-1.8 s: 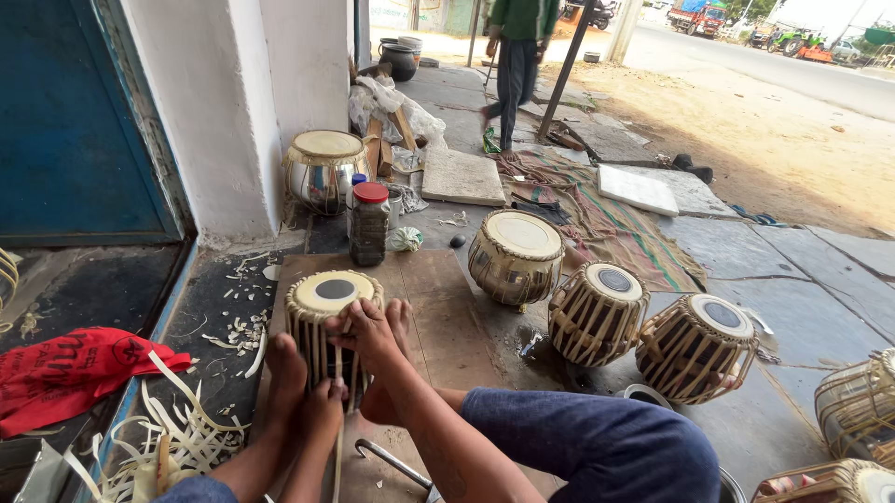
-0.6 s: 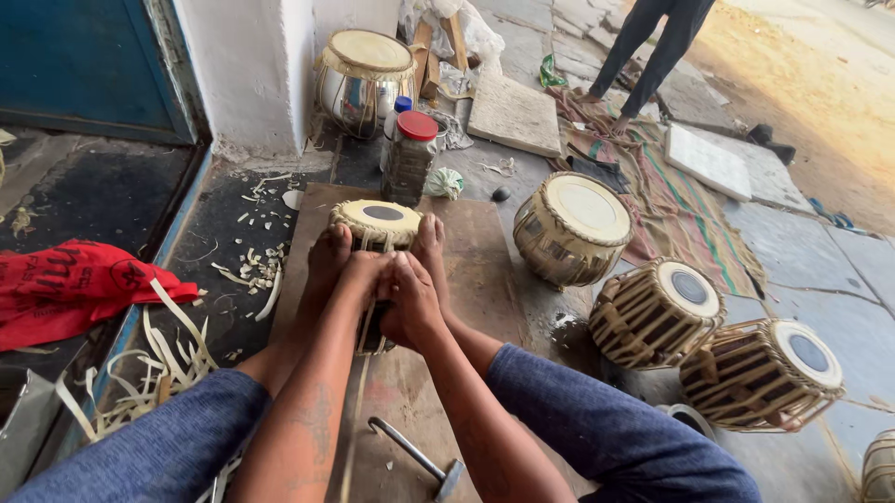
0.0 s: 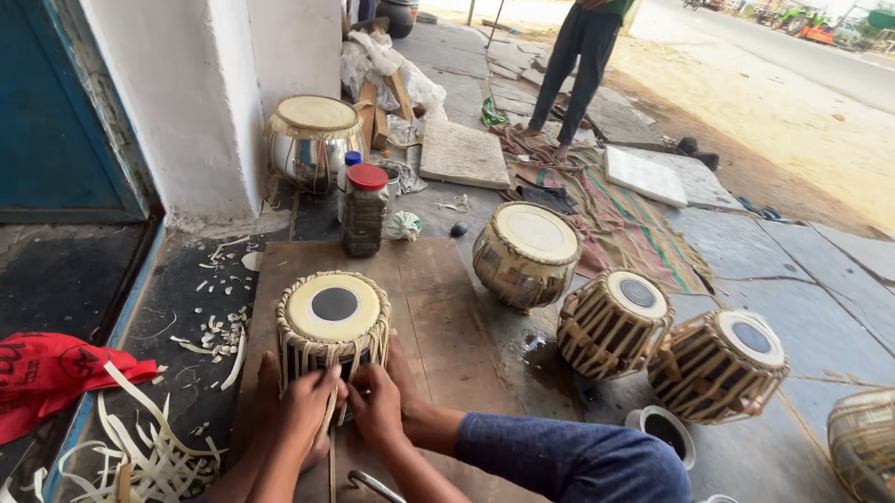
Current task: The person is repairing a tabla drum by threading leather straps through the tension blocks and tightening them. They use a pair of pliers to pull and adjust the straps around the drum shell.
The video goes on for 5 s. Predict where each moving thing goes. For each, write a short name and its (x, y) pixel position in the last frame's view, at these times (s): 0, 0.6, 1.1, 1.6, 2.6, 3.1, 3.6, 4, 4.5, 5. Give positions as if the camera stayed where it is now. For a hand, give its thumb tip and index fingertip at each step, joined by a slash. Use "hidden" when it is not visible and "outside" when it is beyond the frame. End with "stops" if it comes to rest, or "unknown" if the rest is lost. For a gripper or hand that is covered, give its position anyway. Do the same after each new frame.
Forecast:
small tabla drum with cream head and dark shell: (333, 335) (343, 323) (351, 329) (340, 295) stops
long beige leather lacing strap: (331, 419) (353, 382) (349, 433) (360, 425) (399, 405) (410, 428) (420, 374) (433, 352) (438, 344) (437, 364)
left hand: (335, 366)/(339, 389) (336, 382)/(314, 342) (334, 421)/(327, 390) (369, 435)/(380, 444) (348, 447)/(361, 451) (321, 376)/(301, 335) (337, 355)/(343, 340) (345, 340)/(342, 339) (346, 336)/(341, 333) (338, 328)/(337, 333)
right hand: (345, 385)/(360, 381) (358, 368)/(361, 380) (370, 376)/(369, 392) (379, 367)/(378, 394) (415, 429)/(413, 450) (358, 479)/(355, 461) (367, 367)/(358, 352) (352, 327)/(351, 327) (346, 324)/(352, 324) (350, 334)/(355, 317)

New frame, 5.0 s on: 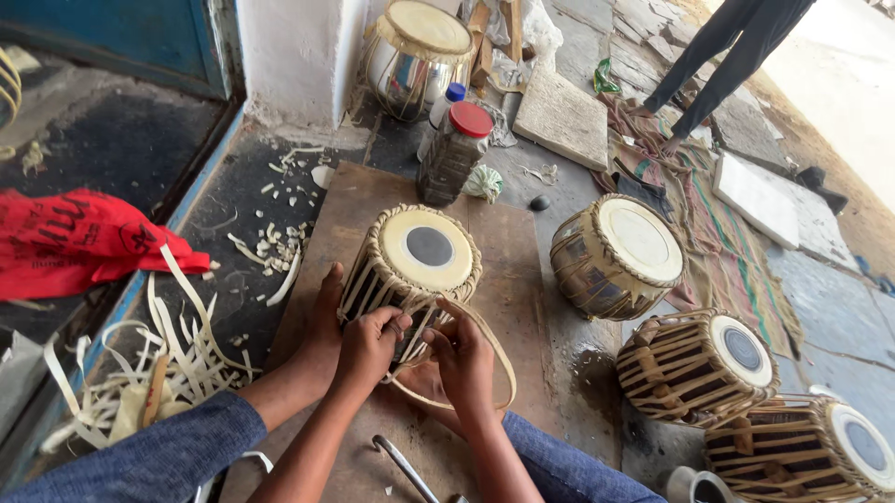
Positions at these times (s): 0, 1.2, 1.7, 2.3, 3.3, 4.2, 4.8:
long beige leather lacing strap: (509, 391) (482, 411) (507, 408) (505, 417) (491, 402) (494, 397) (492, 412)
left hand: (407, 312)/(403, 316) (406, 323)/(401, 316) (409, 324)/(401, 321) (408, 331)/(395, 328) (396, 326)/(393, 332) (398, 332)/(395, 334) (394, 324)/(390, 326)
right hand: (424, 330)/(434, 312) (413, 356)/(413, 341) (422, 325)/(425, 327) (426, 338)/(436, 345) (422, 340)/(412, 332) (409, 332)/(414, 334) (416, 339)/(420, 314)

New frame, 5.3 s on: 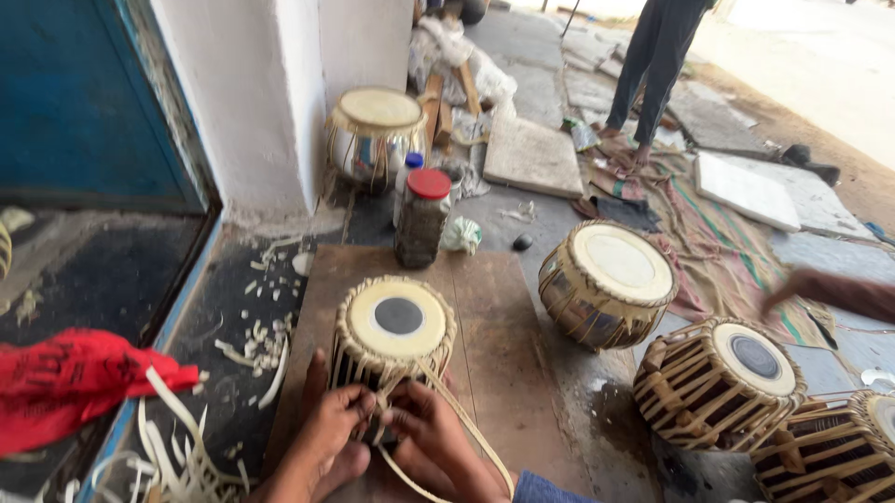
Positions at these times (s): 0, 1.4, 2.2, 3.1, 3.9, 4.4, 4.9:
small tabla drum with cream head and dark shell: (393, 341) (382, 360) (384, 336) (378, 339) (377, 337) (371, 356) (371, 359)
long beige leather lacing strap: (487, 456) (493, 463) (480, 427) (456, 419) (416, 446) (411, 491) (363, 453)
left hand: (376, 396)/(380, 405) (385, 401)/(375, 408) (395, 371)/(375, 364) (377, 363)/(383, 374) (392, 360)/(381, 362) (368, 393)/(363, 394) outside
right hand: (386, 415)/(387, 401) (380, 468)/(383, 458) (378, 437)/(391, 435) (406, 497)/(409, 471) outside outside (403, 469)/(410, 443)

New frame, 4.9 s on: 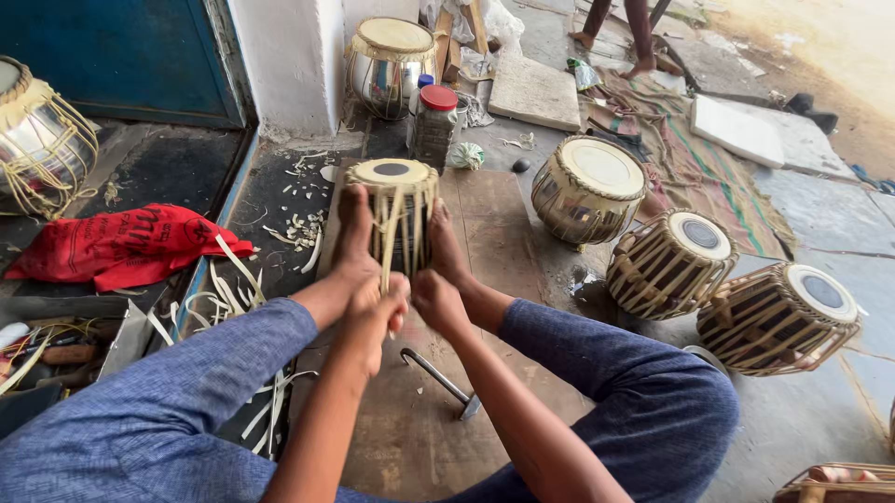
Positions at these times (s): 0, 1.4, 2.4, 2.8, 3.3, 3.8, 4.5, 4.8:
small tabla drum with cream head and dark shell: (392, 212) (393, 203) (397, 197) (386, 189) (389, 193) (391, 193) (401, 216) (395, 216)
long beige leather lacing strap: (387, 265) (381, 210) (393, 268) (382, 256) (432, 255) (420, 287) (419, 314) (406, 329)
left hand: (403, 277)/(403, 281) (420, 216)/(428, 227) (386, 237)/(348, 160) (391, 227)/(342, 161) (405, 214)/(389, 221) (388, 199)/(398, 214) (386, 267)/(422, 289) (384, 240)/(376, 240)
right hand: (415, 296)/(420, 281) (397, 280)/(401, 277) (413, 205)/(424, 201) (444, 205)/(424, 226) (437, 297)/(440, 313) (425, 331)/(419, 361) (419, 364)/(425, 394) (399, 410)/(410, 402)

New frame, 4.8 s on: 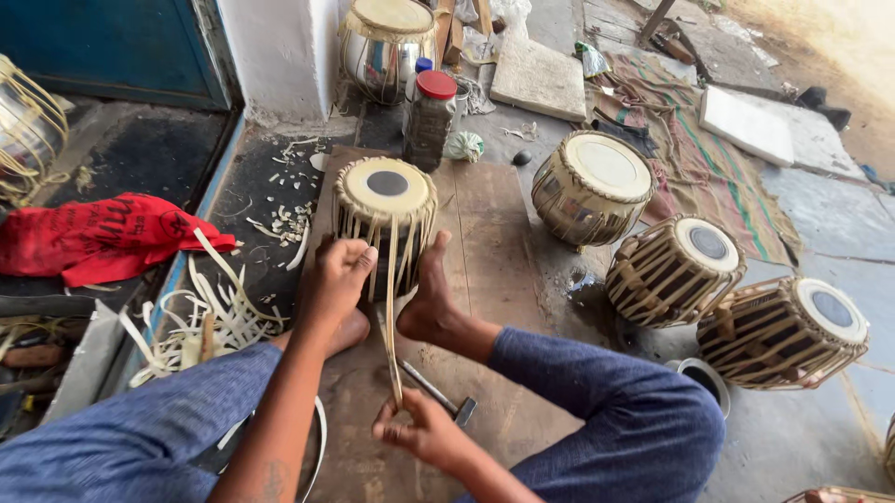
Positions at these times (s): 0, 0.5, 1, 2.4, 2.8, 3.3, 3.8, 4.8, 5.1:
small tabla drum with cream head and dark shell: (385, 221) (389, 209) (385, 196) (392, 234) (372, 181) (380, 212) (389, 205) (389, 184) (384, 197)
long beige leather lacing strap: (392, 342) (393, 313) (394, 326) (392, 284) (404, 244) (384, 267) (381, 271) (409, 273) (408, 300)
left hand: (372, 246)/(364, 244) (388, 243)/(371, 186) (395, 228)/(381, 186) (388, 246)/(338, 184) (381, 241)/(359, 234) (400, 243)/(344, 170) (397, 235)/(354, 160) (386, 202)/(396, 220) (391, 212)/(403, 225)
right hand: (379, 429)/(392, 420) (410, 216)/(378, 222) (398, 292)/(411, 247) (400, 285)/(401, 276) (400, 291)/(407, 280) (388, 388)/(382, 355) (401, 220)/(405, 212) (415, 324)/(405, 343) (411, 353)/(413, 382)

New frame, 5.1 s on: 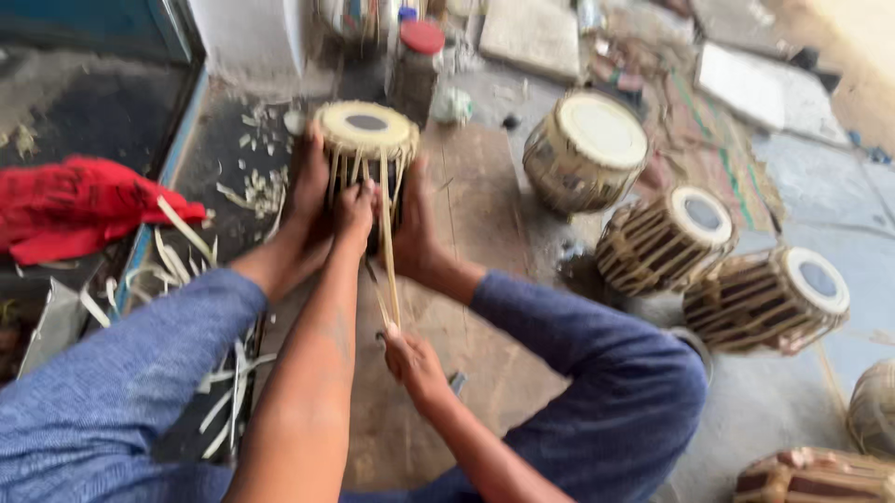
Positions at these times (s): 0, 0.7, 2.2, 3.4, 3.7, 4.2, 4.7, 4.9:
small tabla drum with cream head and dark shell: (364, 162) (372, 169) (361, 182) (352, 168) (354, 162) (360, 160) (345, 161) (361, 151)
long beige leather lacing strap: (390, 272) (417, 277) (369, 239) (348, 235) (347, 234) (387, 239) (396, 270) (412, 260)
left hand: (371, 179)/(383, 193) (351, 181)/(332, 145) (376, 278)/(375, 277) (349, 277)/(360, 284) (348, 279)/(351, 290) (342, 197)/(362, 213) (358, 160)/(369, 174) (367, 176)/(380, 185)
right hand: (395, 327)/(396, 357) (420, 329)/(417, 364) (378, 232)/(381, 234) (371, 195)/(377, 183) (378, 206)/(375, 221) (363, 268)/(356, 253) (408, 311)/(408, 338) (415, 318)/(417, 346)

